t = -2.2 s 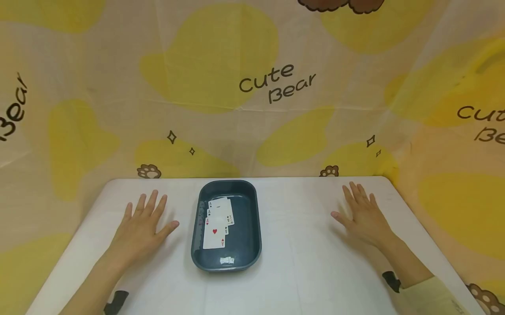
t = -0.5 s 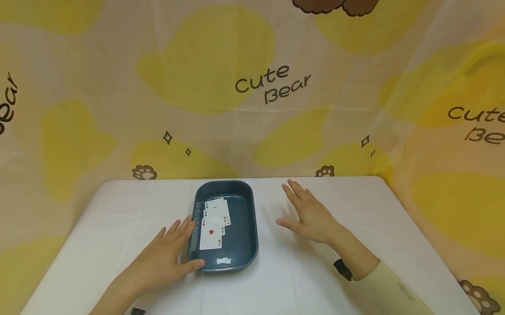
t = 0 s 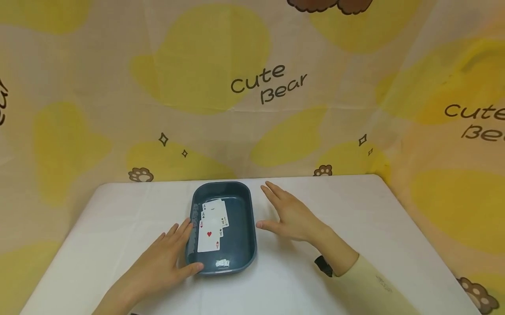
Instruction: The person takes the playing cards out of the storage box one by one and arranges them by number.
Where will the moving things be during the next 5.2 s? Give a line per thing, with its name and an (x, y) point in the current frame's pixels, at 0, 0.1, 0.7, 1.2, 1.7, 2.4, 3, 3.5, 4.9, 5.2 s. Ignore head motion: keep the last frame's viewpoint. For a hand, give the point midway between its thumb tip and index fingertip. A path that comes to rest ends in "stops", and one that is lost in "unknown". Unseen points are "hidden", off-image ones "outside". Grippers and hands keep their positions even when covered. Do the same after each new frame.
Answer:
ace of hearts playing card: (209, 234) (209, 234) (209, 234) (209, 234) (209, 234) (209, 234) (208, 234) (209, 235) (214, 224) (216, 221)
right hand: (257, 205) (253, 205) (223, 217) (207, 222) (202, 226) (203, 235) (203, 238) (202, 238) (207, 226) (209, 224)

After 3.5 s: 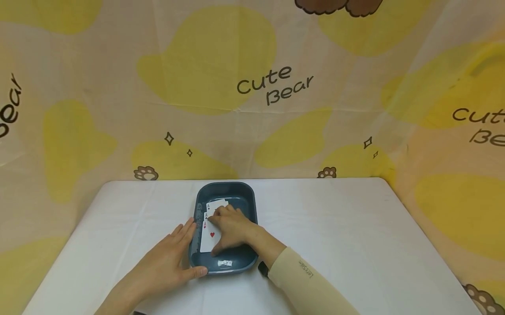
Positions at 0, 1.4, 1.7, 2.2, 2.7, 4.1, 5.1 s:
ace of hearts playing card: (212, 234) (218, 224) (220, 221) (229, 216) (244, 210) (277, 200) (276, 202)
right hand: (206, 237) (211, 226) (213, 223) (222, 219) (238, 212) (273, 201) (273, 204)

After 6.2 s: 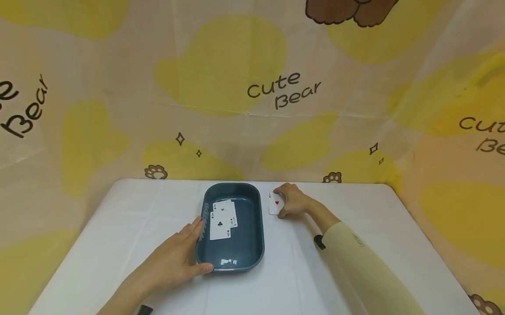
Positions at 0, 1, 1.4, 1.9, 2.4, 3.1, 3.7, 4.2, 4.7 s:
right hand: (273, 205) (270, 191) (259, 194) (243, 202) (229, 210) (215, 212) (214, 222) (215, 226) (215, 227)

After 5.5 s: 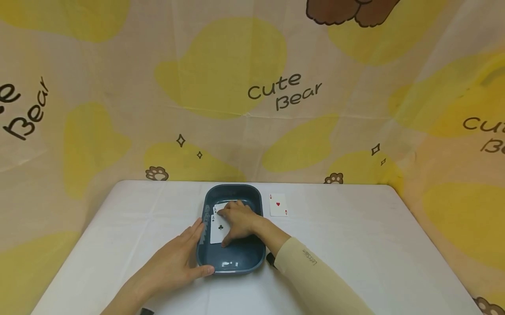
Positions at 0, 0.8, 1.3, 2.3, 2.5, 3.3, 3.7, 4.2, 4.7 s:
ace of clubs playing card: (220, 227) (220, 222) (227, 214) (249, 201) (257, 199) (290, 193) (298, 197) (300, 200) (299, 204)
right hand: (216, 230) (215, 225) (221, 216) (243, 202) (251, 199) (283, 194) (293, 198) (295, 202) (296, 206)

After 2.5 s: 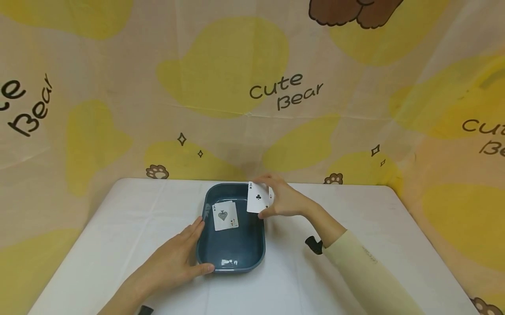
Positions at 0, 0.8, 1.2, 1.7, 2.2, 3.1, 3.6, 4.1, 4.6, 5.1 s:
ace of clubs playing card: (258, 197) (291, 192) (299, 196) (301, 199) (300, 203) stops
right hand: (252, 198) (284, 194) (293, 198) (295, 201) (296, 206) (296, 206) (297, 202) (298, 187) (292, 181) (270, 187)

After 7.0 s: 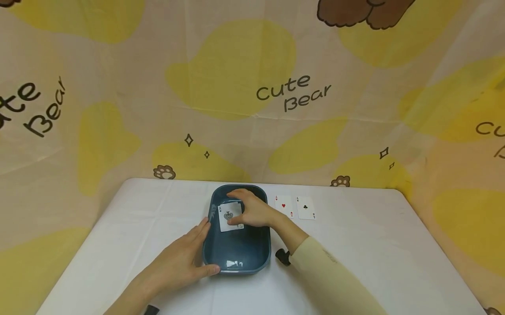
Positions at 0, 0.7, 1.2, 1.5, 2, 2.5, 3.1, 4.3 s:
ace of spades playing card: (229, 216) (229, 216) (228, 217) (228, 217) (228, 212) (230, 209) (238, 206) (276, 197)
right hand: (224, 209) (221, 215) (223, 218) (223, 219) (222, 215) (222, 211) (229, 208) (268, 199)

